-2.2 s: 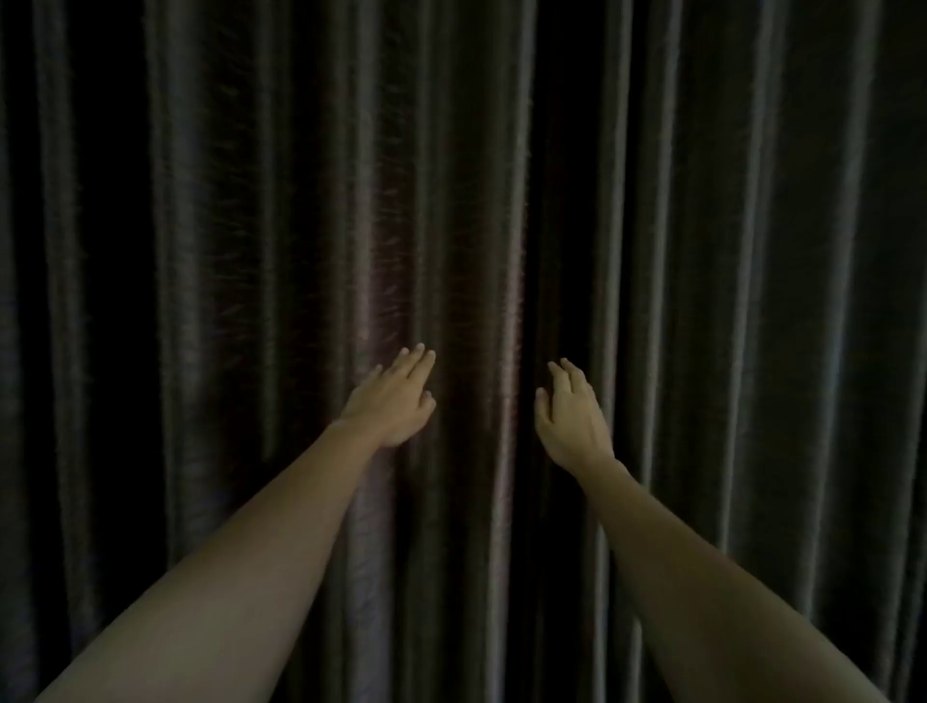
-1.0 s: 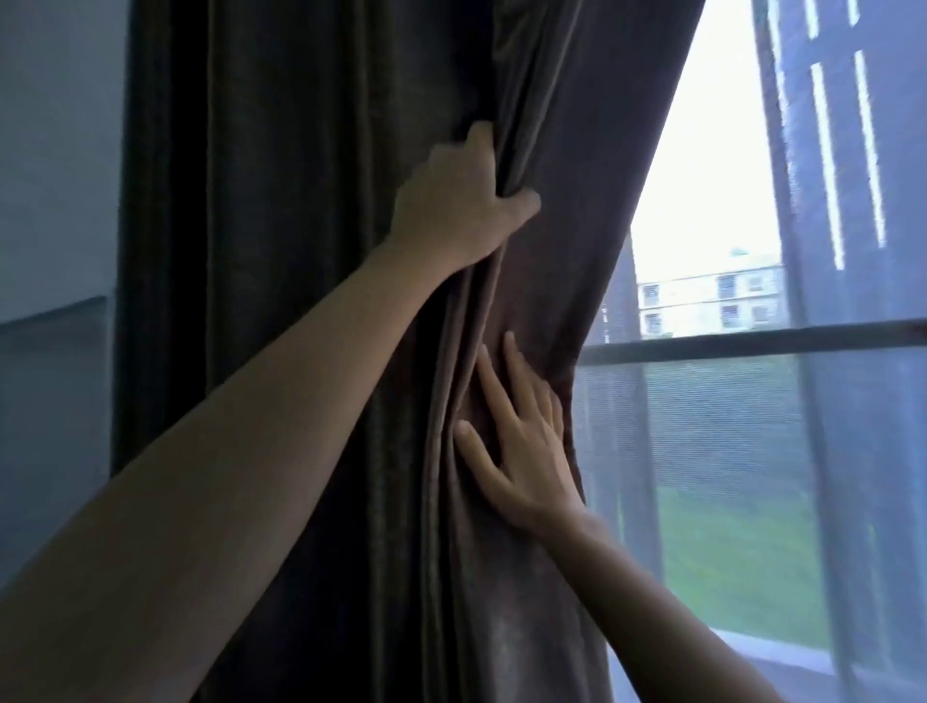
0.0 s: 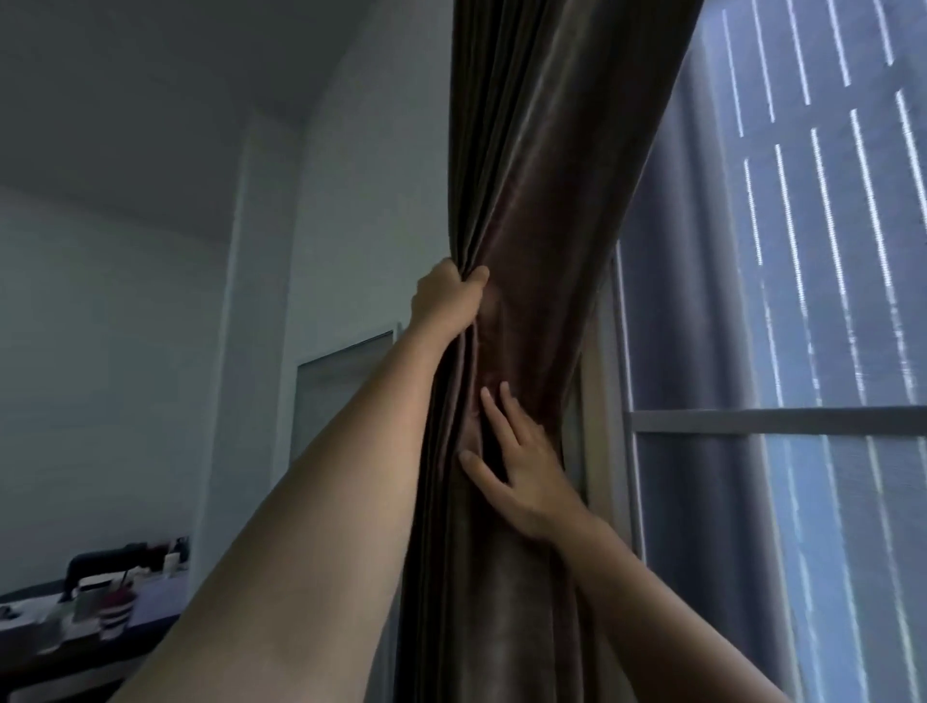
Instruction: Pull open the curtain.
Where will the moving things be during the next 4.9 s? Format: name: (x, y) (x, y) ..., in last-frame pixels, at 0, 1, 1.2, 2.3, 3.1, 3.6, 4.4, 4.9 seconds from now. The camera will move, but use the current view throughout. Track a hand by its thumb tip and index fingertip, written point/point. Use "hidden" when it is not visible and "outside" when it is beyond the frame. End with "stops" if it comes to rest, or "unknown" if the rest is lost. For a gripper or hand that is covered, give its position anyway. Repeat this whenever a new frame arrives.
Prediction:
brown curtain panel: (507, 341) (625, 362) (625, 362) hidden hidden hidden hidden hidden
left hand: (483, 265)/(465, 269) outside unknown
right hand: (460, 450)/(484, 382) outside unknown

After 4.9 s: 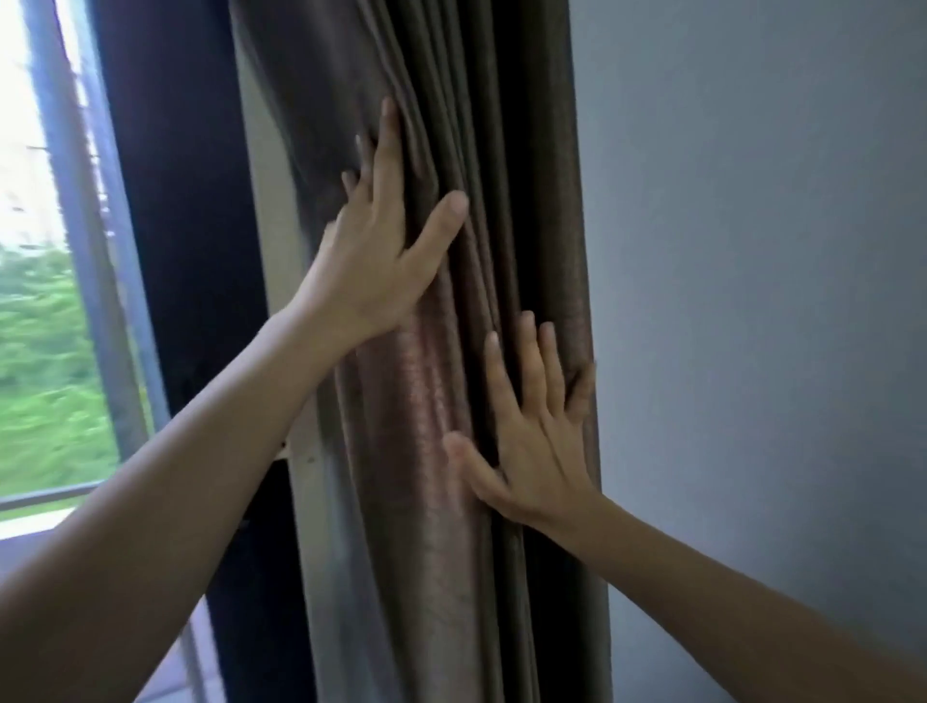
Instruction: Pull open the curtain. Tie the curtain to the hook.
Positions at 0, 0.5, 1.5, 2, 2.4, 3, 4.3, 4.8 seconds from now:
brown curtain panel: (456, 355) (367, 457) (301, 680) (365, 602) (364, 614) (350, 662) (373, 699) (376, 677)
left hand: (450, 199)/(378, 109) (294, 454)/(324, 447) (195, 579)/(267, 570) (151, 535)/(174, 498) (200, 585)/(229, 593) (217, 626)/(248, 635) (270, 623)/(283, 610) (264, 611)/(263, 624)
right hand: (452, 416)/(499, 320) (465, 454)/(435, 395) (467, 590)/(486, 505) outside/(233, 633) outside outside outside outside/(328, 665)

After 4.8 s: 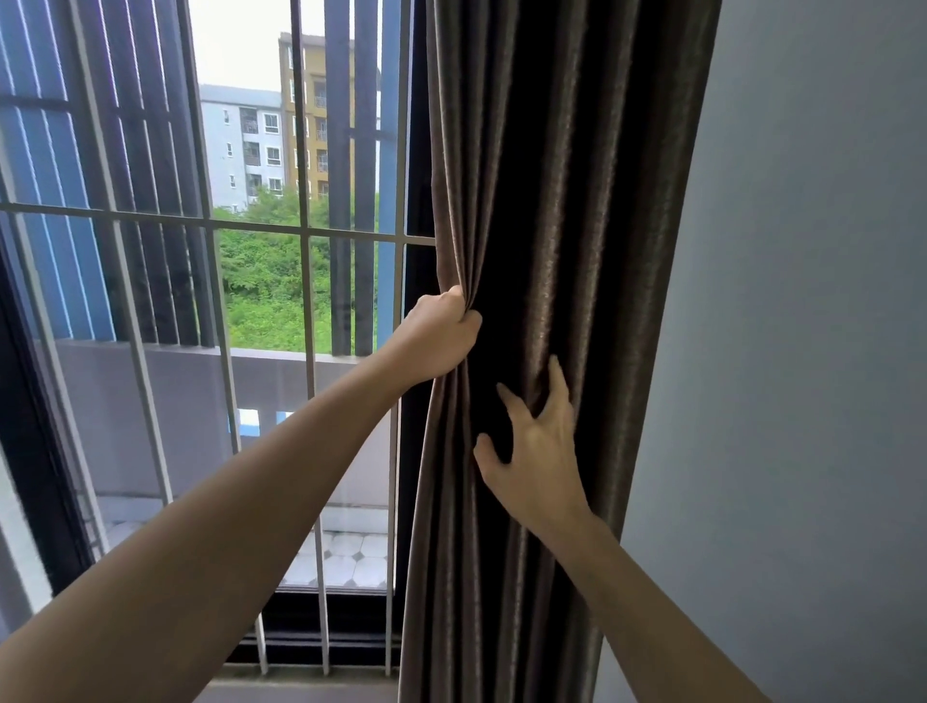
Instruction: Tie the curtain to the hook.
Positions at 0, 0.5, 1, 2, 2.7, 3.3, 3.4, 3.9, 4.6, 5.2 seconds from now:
brown curtain panel: (550, 341) (549, 350) (558, 354) (561, 368) (524, 379) (523, 321) (532, 322) (526, 287) (517, 289) (512, 287)
left hand: (468, 312)/(463, 329) (470, 315)/(470, 326) (508, 326)/(490, 329) (534, 334)/(504, 337) (513, 331)/(509, 335) (562, 337)/(520, 339) (537, 331)/(515, 340) (493, 349)/(494, 356) (484, 341)/(488, 341) (470, 338)/(488, 320)
right hand: (477, 432)/(498, 379) (456, 491)/(462, 430) (460, 507)/(452, 465) (488, 509)/(473, 441) (530, 470)/(514, 449) (496, 465)/(472, 448) (523, 440)/(503, 423) (579, 305)/(510, 317) (565, 295)/(506, 312) (560, 313)/(509, 324)

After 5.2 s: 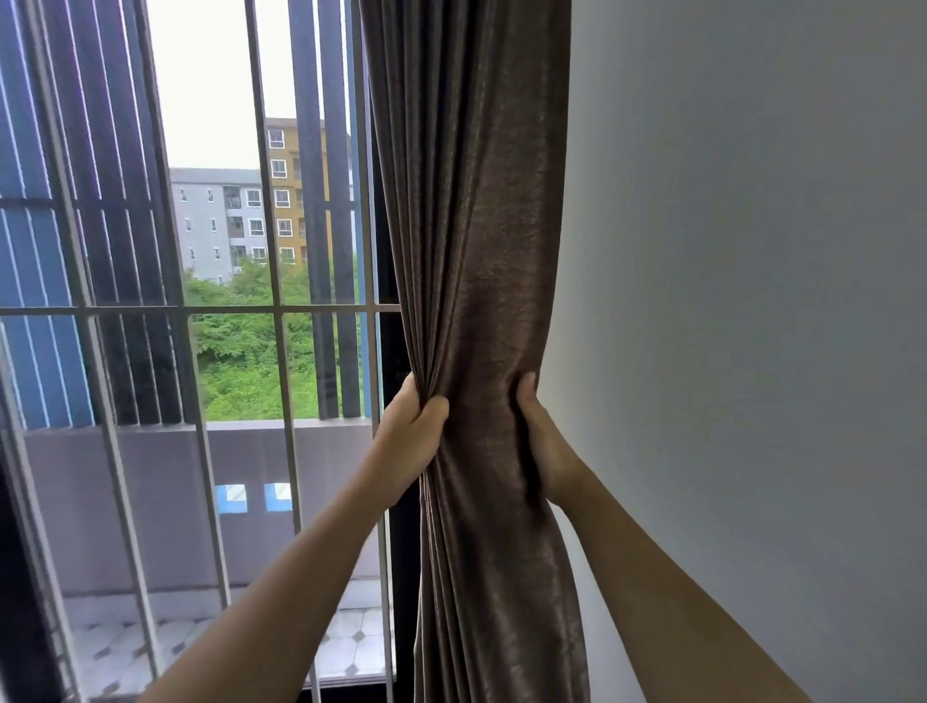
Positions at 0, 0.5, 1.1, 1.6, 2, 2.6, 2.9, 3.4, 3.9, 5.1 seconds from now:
brown curtain panel: (478, 348) (489, 365) (492, 378) (503, 375) (545, 414) (655, 431) (642, 439) (542, 442) (496, 398) (507, 422)
brown fabric tieback strap: hidden hidden hidden (537, 549) (536, 584) (536, 624) (503, 627) (415, 584) (482, 606) (578, 543)
left hand: (442, 401)/(458, 382) (446, 395)/(437, 428) (465, 388)/(471, 395) (487, 393)/(503, 402) (472, 433)/(479, 446) (538, 544)/(528, 550) (501, 545)/(508, 566) (471, 538)/(463, 550) (500, 537)/(493, 554) (547, 483)/(486, 430)
right hand: (526, 370)/(481, 383) (552, 377)/(500, 384) (466, 443)/(489, 398) (419, 476)/(481, 424) (522, 486)/(544, 432) (618, 464)/(632, 425) (607, 466)/(617, 428) (505, 478)/(524, 438) (456, 420)/(500, 374) (476, 369)/(484, 365)

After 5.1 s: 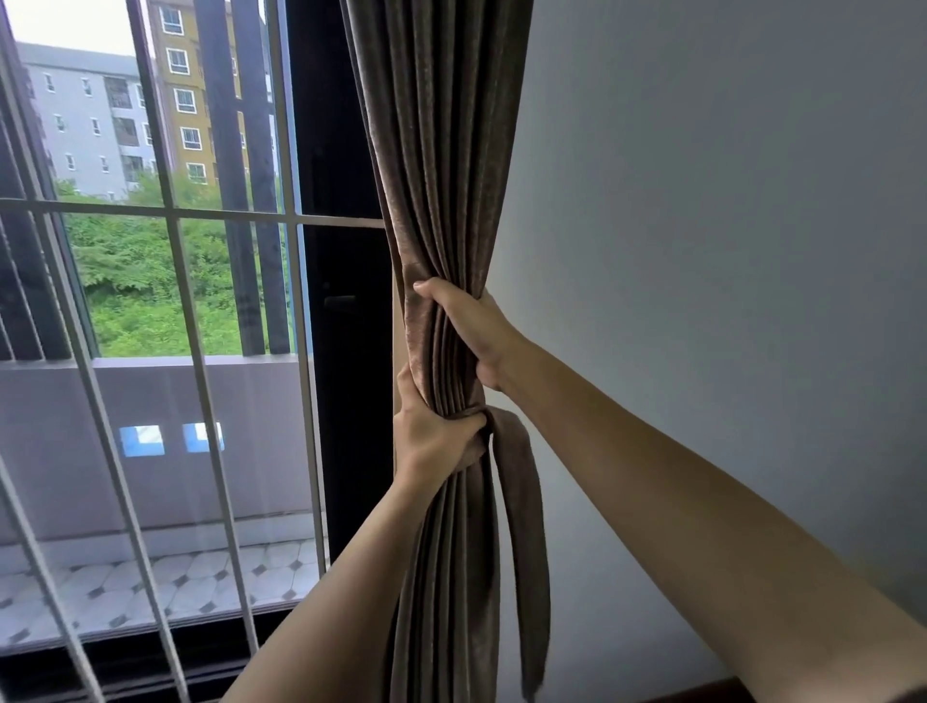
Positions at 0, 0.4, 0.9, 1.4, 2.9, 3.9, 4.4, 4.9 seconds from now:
brown curtain panel: (446, 348) (433, 363) (435, 363) (427, 358) (438, 363) (437, 348) (423, 365) (425, 379)
brown fabric tieback strap: (513, 464) (494, 468) (489, 461) (445, 455) (446, 462) (437, 457) (422, 448) (426, 447)
left hand: (484, 409)/(424, 357) (475, 405)/(423, 375) (475, 406)/(424, 374) (436, 446)/(424, 389) (424, 420)/(420, 408) (412, 388)/(420, 392) (401, 409)/(400, 397) (384, 458)/(350, 465)
right hand: (414, 289)/(423, 287) (506, 435)/(500, 371) (484, 427)/(480, 413) (463, 389)/(453, 389) (432, 450)/(426, 392) (434, 452)/(434, 380) (424, 452)/(437, 394) (464, 452)/(450, 408)

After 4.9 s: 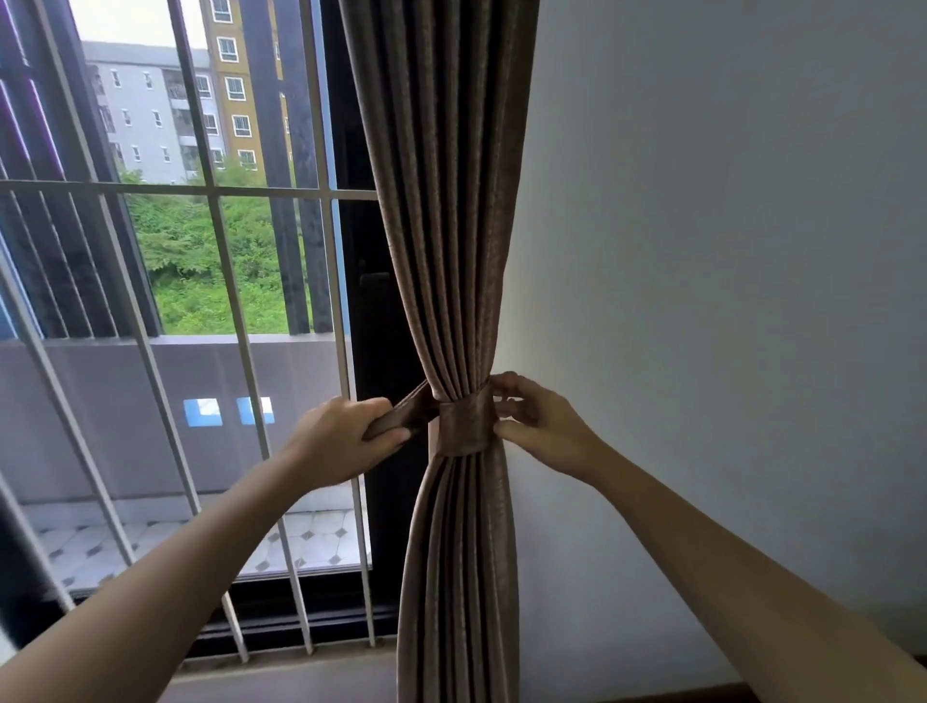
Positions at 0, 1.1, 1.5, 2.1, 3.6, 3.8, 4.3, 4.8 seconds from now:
brown curtain panel: (458, 355) (446, 344) (449, 347) (435, 341) (423, 342) (423, 342) (426, 348) (437, 348)
brown fabric tieback strap: (458, 423) (456, 463) (466, 456) (459, 433) (444, 408) stops
left hand: (416, 433)/(383, 439) (439, 414)/(432, 396) (452, 399)/(439, 390) (429, 392)/(420, 388) (406, 390)/(398, 385) (407, 390)/(398, 384) (411, 390)/(402, 385) (426, 394)/(411, 386)
right hand: (497, 430)/(484, 385) (500, 421)/(473, 386) (504, 419)/(469, 382) (455, 454)/(481, 408) (515, 398)/(517, 397) (521, 402)/(518, 395) (510, 410)/(510, 400) (503, 415)/(506, 410)

